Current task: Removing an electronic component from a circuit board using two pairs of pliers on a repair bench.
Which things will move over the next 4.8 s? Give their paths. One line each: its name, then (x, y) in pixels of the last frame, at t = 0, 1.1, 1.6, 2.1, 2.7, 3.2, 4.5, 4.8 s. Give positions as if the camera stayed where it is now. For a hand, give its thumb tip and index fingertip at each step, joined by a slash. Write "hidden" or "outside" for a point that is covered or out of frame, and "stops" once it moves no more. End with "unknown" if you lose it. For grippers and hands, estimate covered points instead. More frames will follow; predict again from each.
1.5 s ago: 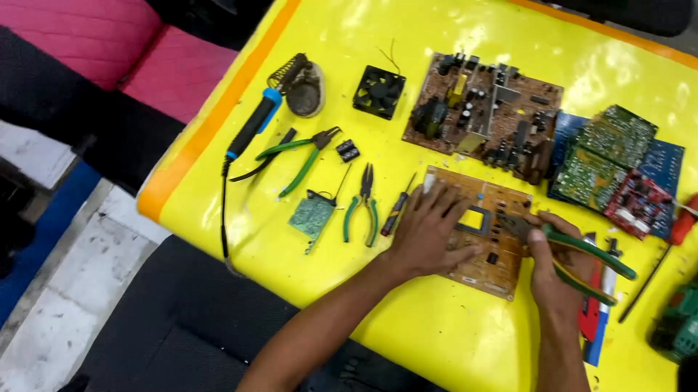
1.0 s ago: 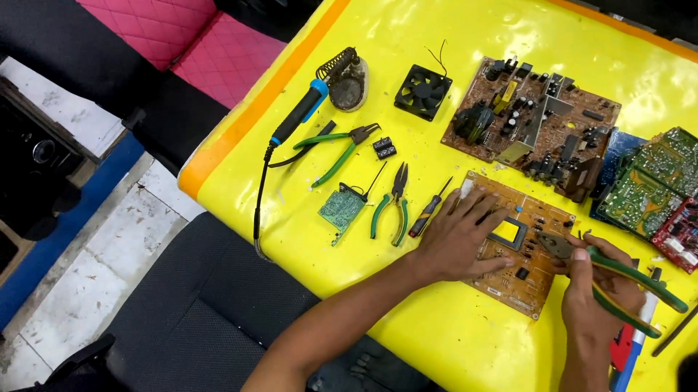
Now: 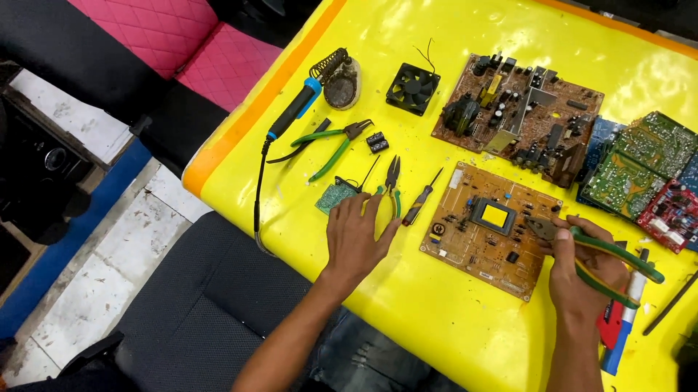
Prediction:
large green and yellow combination pliers: (581, 252) (583, 251) (587, 254) (588, 254) (583, 256) (574, 268) stops
small green and yellow needle-nose pliers: (387, 193) (389, 197) (394, 173) (431, 185) (451, 213) (450, 211) (396, 197) (448, 207)
left hand: (396, 220)/(379, 197) (398, 219)/(386, 186) (398, 172)/(390, 163) (433, 165)/(443, 163) (469, 210)/(470, 204) (467, 207)/(469, 202) (412, 192)/(415, 186) (464, 199)/(465, 193)
right hand: (565, 230)/(571, 220) (564, 233)/(573, 221) (568, 228)/(570, 220) (569, 234)/(573, 220) (562, 238)/(567, 228) (561, 249)/(569, 238) stops

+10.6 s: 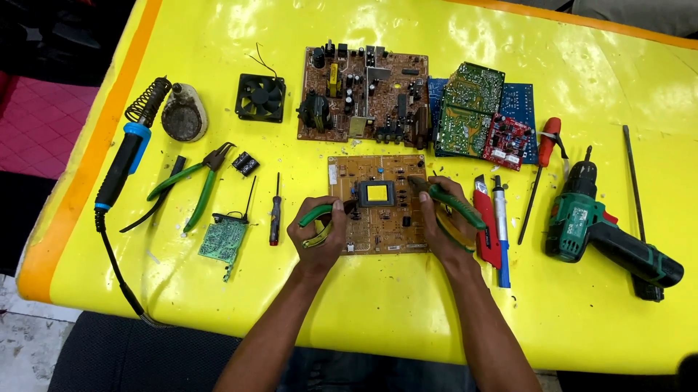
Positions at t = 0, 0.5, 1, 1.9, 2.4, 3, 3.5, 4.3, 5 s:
large green and yellow combination pliers: (440, 206) (441, 206) (455, 218) (450, 223) (433, 226) (432, 228) (446, 224) (449, 215) (443, 213)
left hand: (337, 200)/(340, 201) (338, 201)/(338, 202) (334, 209)/(335, 211) (347, 207)/(351, 209) (353, 206)/(354, 208) (352, 206)/(355, 205) (349, 205)/(352, 205) (335, 200)/(339, 202) (334, 199)/(338, 200)
right hand: (424, 193)/(430, 178) (428, 193)/(430, 179) (438, 206)/(439, 193) (431, 212)/(429, 200) (415, 221)/(410, 205) (417, 222)/(414, 209) (429, 211)/(428, 199) (435, 202)/(435, 190) (428, 199)/(430, 185)

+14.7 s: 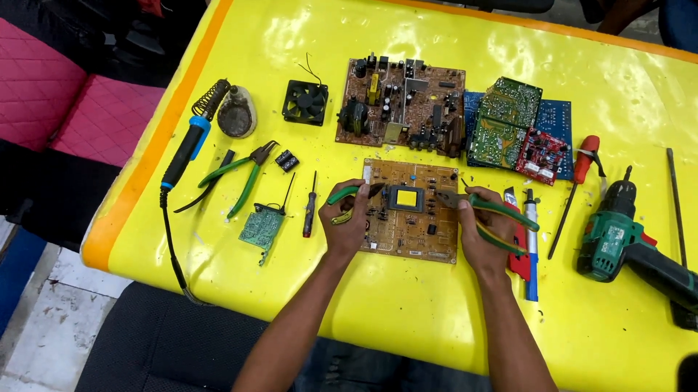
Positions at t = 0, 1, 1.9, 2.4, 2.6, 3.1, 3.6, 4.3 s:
left hand: (363, 186)/(366, 183) (361, 186)/(365, 183) (366, 187)/(368, 184) (354, 189)/(359, 191) (358, 190)/(364, 194) (368, 194)/(370, 198) (363, 198)/(367, 201) (356, 193)/(360, 197)

